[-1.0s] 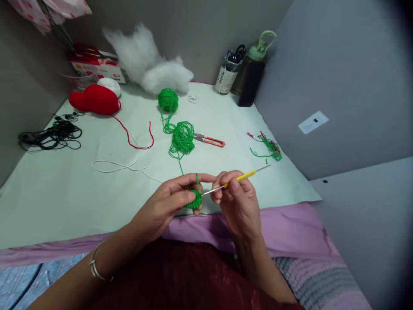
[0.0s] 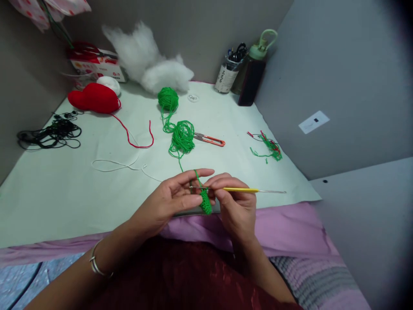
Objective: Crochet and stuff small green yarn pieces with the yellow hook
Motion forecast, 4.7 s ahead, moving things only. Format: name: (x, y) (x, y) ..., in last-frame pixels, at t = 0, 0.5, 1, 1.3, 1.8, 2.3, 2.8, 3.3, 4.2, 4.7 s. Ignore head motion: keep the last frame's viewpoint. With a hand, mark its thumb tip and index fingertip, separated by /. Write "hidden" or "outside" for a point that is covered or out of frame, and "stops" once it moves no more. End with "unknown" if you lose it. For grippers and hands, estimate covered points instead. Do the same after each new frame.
yellow crochet hook: (237, 189) (243, 179) (250, 188) (245, 223) (247, 212) (241, 219) (237, 205) (244, 178) (240, 191) (243, 180)
small green crocheted piece: (205, 202) (198, 198) (193, 194) (192, 191) (191, 190) (191, 189) (199, 196) (199, 199) (199, 199) (196, 195)
left hand: (205, 197)/(213, 171) (199, 195)/(207, 170) (200, 196)/(206, 173) (196, 190)/(202, 167) (195, 187)/(197, 165) (195, 185)/(196, 166) (201, 194)/(203, 170) (200, 193)/(200, 164) (205, 194)/(195, 156) (202, 192)/(193, 155)
right hand: (215, 189)/(213, 189) (227, 180)/(219, 184) (228, 188)/(218, 189) (212, 207)/(202, 202) (216, 201)/(206, 196) (209, 202)/(201, 196) (210, 195)/(201, 194) (228, 179)/(220, 183) (213, 190)/(210, 189) (225, 181)/(219, 183)

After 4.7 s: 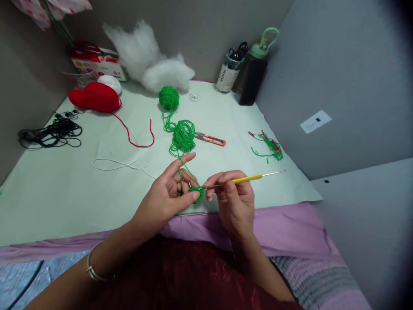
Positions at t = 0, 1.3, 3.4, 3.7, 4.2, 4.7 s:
yellow crochet hook: (245, 179) (251, 198) (235, 226) (248, 207) (239, 195) (230, 226)
left hand: (202, 192)/(194, 154) (199, 191)/(197, 160) (202, 190)/(198, 159) (196, 192)/(195, 158) (198, 195)/(202, 168) (201, 183)/(203, 165)
right hand: (227, 180)/(220, 183) (223, 191)/(215, 193) (204, 201)/(195, 192) (219, 200)/(209, 197) (217, 193)/(208, 194) (204, 199)/(197, 190)

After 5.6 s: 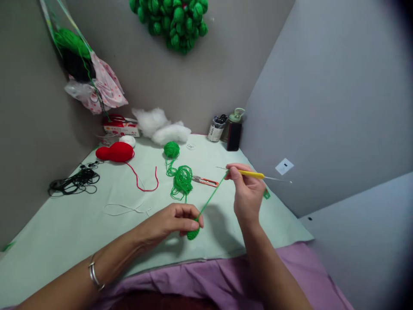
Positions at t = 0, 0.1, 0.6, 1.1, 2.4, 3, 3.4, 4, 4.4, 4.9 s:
yellow crochet hook: (250, 174) (252, 162) (206, 202) stops
small green crocheted piece: (193, 231) (184, 214) (184, 167) (198, 159) (179, 160) (181, 173) hidden hidden hidden hidden
tuft of white stuffing: hidden hidden hidden hidden hidden hidden hidden (180, 132) (179, 129) (194, 121)
left hand: (202, 226)/(201, 228) (192, 204)/(191, 207) (185, 163)/(186, 163) (189, 184)/(201, 185) (178, 163)/(183, 160) (180, 171)/(183, 168) (177, 137)/(182, 129) (175, 131)/(174, 128) (174, 138)/(178, 127) (182, 120)/(185, 114)
right hand: (234, 166)/(228, 167) (241, 156)/(234, 159) (197, 180)/(193, 171) (197, 160)/(198, 156) (178, 160)/(185, 175) (190, 146)/(190, 142) unknown

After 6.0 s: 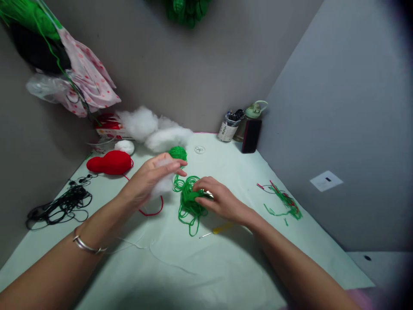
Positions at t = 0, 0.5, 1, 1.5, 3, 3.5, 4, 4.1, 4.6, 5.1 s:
small green crocheted piece: (196, 197) (198, 184) (198, 185) (198, 185) (204, 181) (201, 180) (199, 181) (199, 181) stops
tuft of white stuffing: (163, 179) (181, 183) (183, 185) (186, 192) (194, 188) (198, 195) (198, 197) (198, 197) (192, 197) (191, 197)
left hand: (182, 163)/(180, 167) (198, 177)/(194, 178) (198, 180)/(194, 180) (202, 185)/(195, 184) (199, 182)/(201, 176) (202, 190)/(201, 187) (200, 189)/(196, 182) (201, 189)/(196, 184) (190, 190)/(189, 183) (196, 184)/(190, 180)
right hand: (197, 197)/(192, 196) (198, 186)/(201, 189) (202, 183)/(205, 184) (200, 187)/(202, 193) (207, 181)/(208, 187) (204, 183)/(202, 189) (208, 187)/(200, 193) (209, 188)/(199, 192) (201, 189)/(197, 194) (200, 190)/(201, 193)

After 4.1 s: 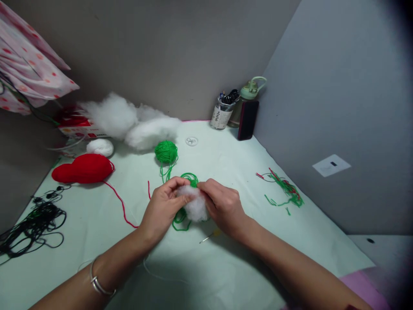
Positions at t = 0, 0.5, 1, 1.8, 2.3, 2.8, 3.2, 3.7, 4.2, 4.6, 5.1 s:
small green crocheted piece: (194, 183) (189, 184) (190, 185) (190, 181) (198, 179) (193, 182) (195, 186) (192, 188) (205, 182) (202, 189) (198, 203)
tuft of white stuffing: (194, 203) (187, 204) (185, 206) (192, 203) (197, 206) (193, 210) (197, 216) (187, 218) (201, 205) (199, 203) (197, 188)
left hand: (196, 194)/(191, 187) (184, 195)/(181, 187) (189, 189)/(183, 184) (195, 191)/(185, 188) (193, 185)/(191, 185) (197, 188)/(186, 187) (198, 190)/(190, 189) (196, 185)/(182, 188) (198, 189)/(198, 182) (200, 196)/(192, 190) (200, 197)/(193, 187)
right hand: (206, 190)/(195, 196) (196, 194)/(193, 200) (195, 195)/(197, 198) (197, 197)/(196, 198) (203, 191)/(207, 194) (200, 198)/(201, 198) (201, 197)/(210, 199) (200, 210)/(203, 204) (206, 192)/(215, 195) (202, 194)/(208, 200) (204, 195)/(210, 195)

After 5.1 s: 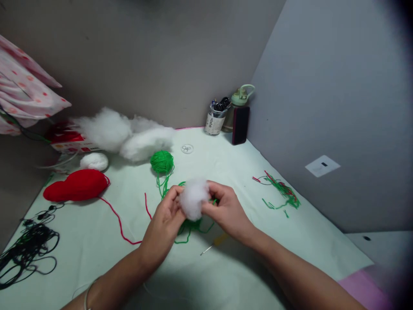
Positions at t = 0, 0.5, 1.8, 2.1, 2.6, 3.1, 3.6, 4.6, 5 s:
small green crocheted piece: (196, 215) (193, 214) (197, 197) (189, 200) (196, 202) (192, 203) (201, 194) (191, 202) (191, 199)
tuft of white stuffing: (194, 199) (184, 201) (197, 219) (189, 225) (198, 228) (190, 226) (203, 216) (193, 223) (192, 220)
left hand: (197, 208)/(190, 199) (190, 206)/(185, 204) (191, 203)/(192, 205) (190, 206)/(182, 206) (198, 204)/(188, 208) (193, 200)/(185, 205) (199, 205)/(193, 199) (195, 208)/(184, 208) (192, 203)/(184, 205)
right hand: (201, 206)/(207, 205) (194, 221)/(201, 219) (205, 208)/(214, 209) (199, 221)/(204, 222) (205, 212)/(215, 215) (199, 217)/(207, 217) (205, 202)/(212, 211) (200, 215)/(207, 220) (199, 210)/(205, 214)

